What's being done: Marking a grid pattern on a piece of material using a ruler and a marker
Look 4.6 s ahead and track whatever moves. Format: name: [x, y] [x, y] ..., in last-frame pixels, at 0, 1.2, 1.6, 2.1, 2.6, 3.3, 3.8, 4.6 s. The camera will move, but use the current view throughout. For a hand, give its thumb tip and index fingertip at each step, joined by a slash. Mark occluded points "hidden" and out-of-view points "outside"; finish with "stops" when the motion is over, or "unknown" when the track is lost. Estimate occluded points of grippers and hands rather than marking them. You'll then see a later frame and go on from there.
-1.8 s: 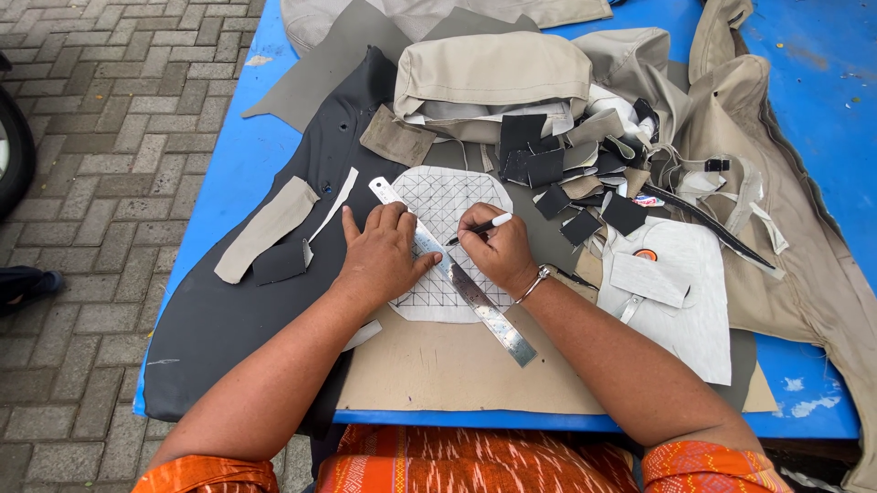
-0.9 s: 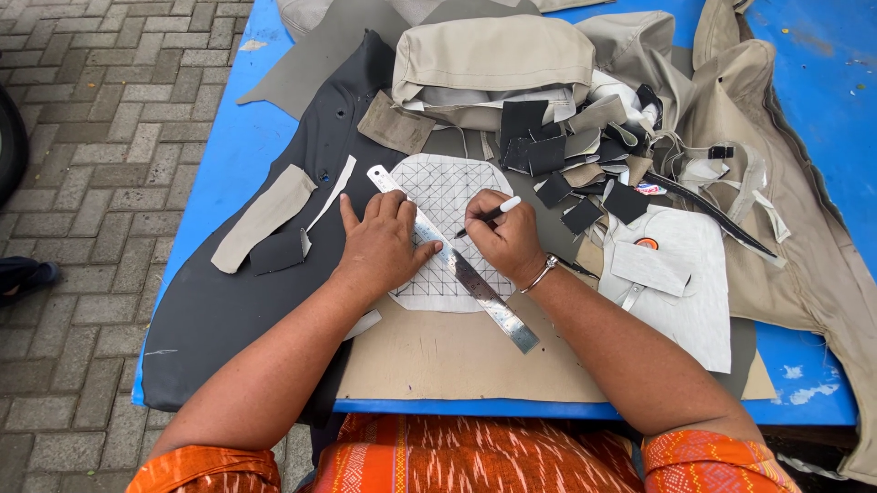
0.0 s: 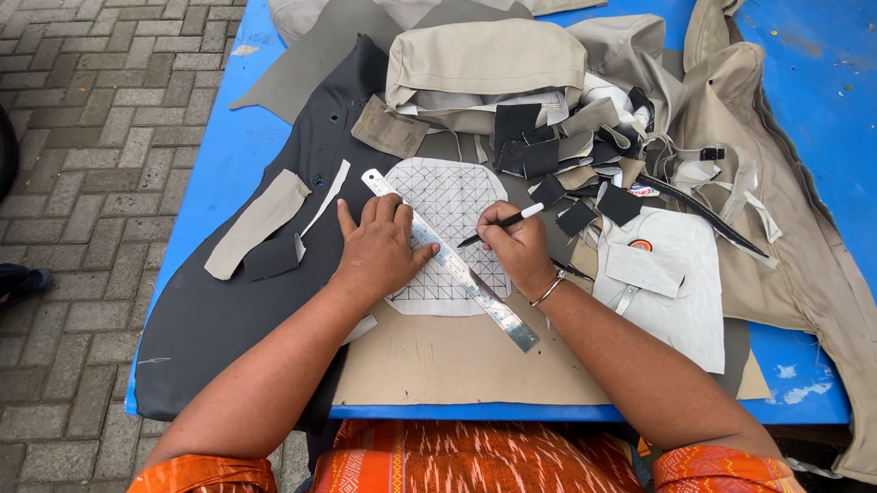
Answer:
steel ruler: [449, 260] [449, 260] [449, 261] [449, 261] [449, 261] [449, 261] [448, 261] [434, 270]
black marker with white end: [502, 225] [491, 239] [491, 236] [489, 238] [495, 236] [494, 241] [497, 239] [501, 225]
right hand: [479, 224]/[478, 232] [470, 241]/[471, 247] [473, 232]/[474, 241] stops

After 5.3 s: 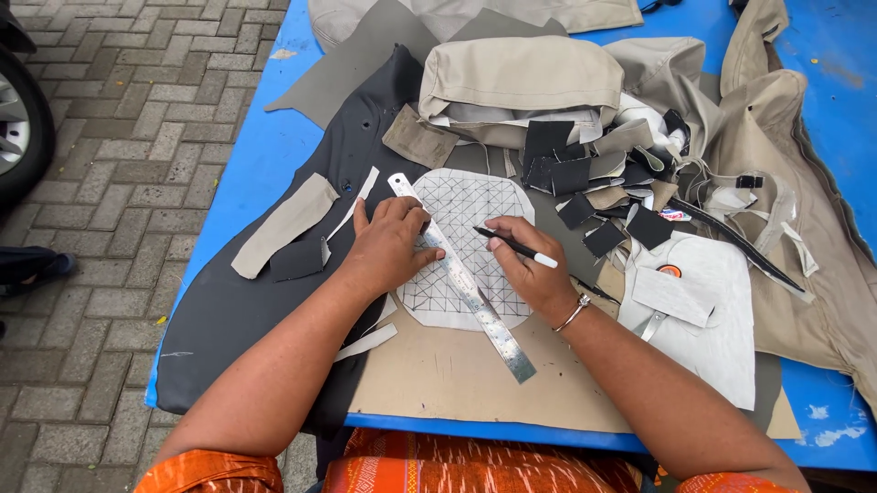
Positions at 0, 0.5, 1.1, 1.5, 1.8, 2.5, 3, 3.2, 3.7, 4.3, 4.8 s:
steel ruler: [460, 278] [448, 290] [447, 279] [454, 274] [455, 273] [459, 268] [460, 267] [460, 267] [461, 268] [477, 286] [480, 297]
black marker with white end: [515, 246] [502, 233] [494, 220] [470, 202] [467, 206] [459, 208] [458, 211] [461, 214] [477, 208] [505, 226] [510, 201]
white grid-marked material piece: [466, 249] [465, 249] [466, 250] [466, 250] [466, 250] [466, 250] [466, 250] [466, 250] [466, 250] [469, 251] [477, 263]
left hand: [439, 253]/[427, 221] [425, 262]/[414, 226] [423, 250]/[413, 218] [429, 246]/[416, 215] [433, 246]/[416, 215] [436, 243]/[416, 215] [437, 243]/[416, 217] [438, 244]/[416, 217] [436, 244]/[416, 215] [450, 256]/[437, 221] [454, 267]/[441, 231]
right hand: [497, 234]/[487, 223] [482, 218]/[470, 200] [474, 212]/[466, 203] [448, 206]/[444, 199] [443, 210]/[440, 204] [438, 212]/[436, 205] [436, 212]/[434, 207] [438, 214]/[437, 211] [452, 208]/[449, 205] [483, 219]/[480, 214] [490, 183]/[480, 174]

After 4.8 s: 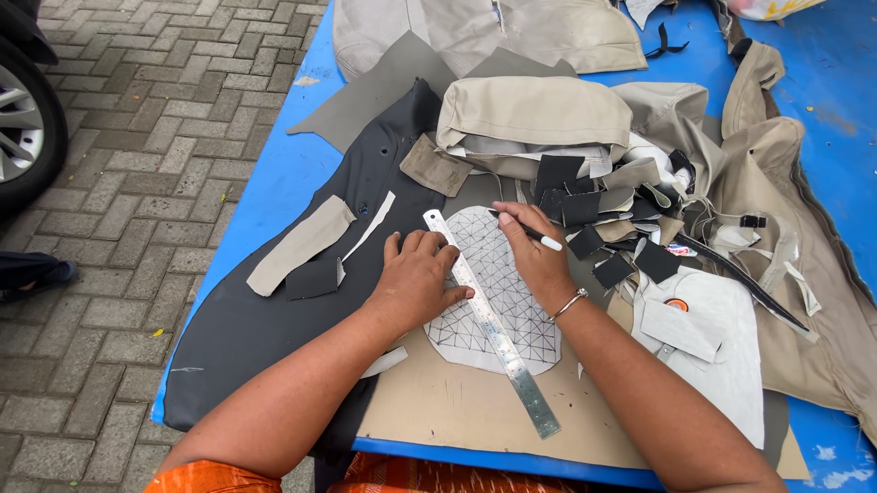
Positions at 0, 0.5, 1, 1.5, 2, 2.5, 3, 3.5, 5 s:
steel ruler: [491, 323] [467, 334] [478, 328] [482, 325] [488, 322] [488, 323] [466, 344] [449, 351] [432, 314]
black marker with white end: [525, 230] [508, 246] [495, 252] [491, 253] [491, 254] [499, 261] [497, 262] [490, 260] [573, 206]
left hand: [467, 292]/[454, 256] [449, 299]/[443, 263] [457, 297]/[445, 264] [460, 295]/[446, 264] [465, 295]/[444, 266] [466, 294]/[443, 267] [446, 310]/[437, 274] [431, 314]/[435, 276] [473, 295]/[470, 259]
right hand: [506, 212]/[496, 203] [482, 252]/[481, 246] [471, 257]/[470, 252] [469, 256]/[469, 250] [468, 258]/[469, 251] [475, 265]/[475, 263] [473, 270]/[473, 268] [463, 264]/[464, 256] [550, 194]/[537, 168]

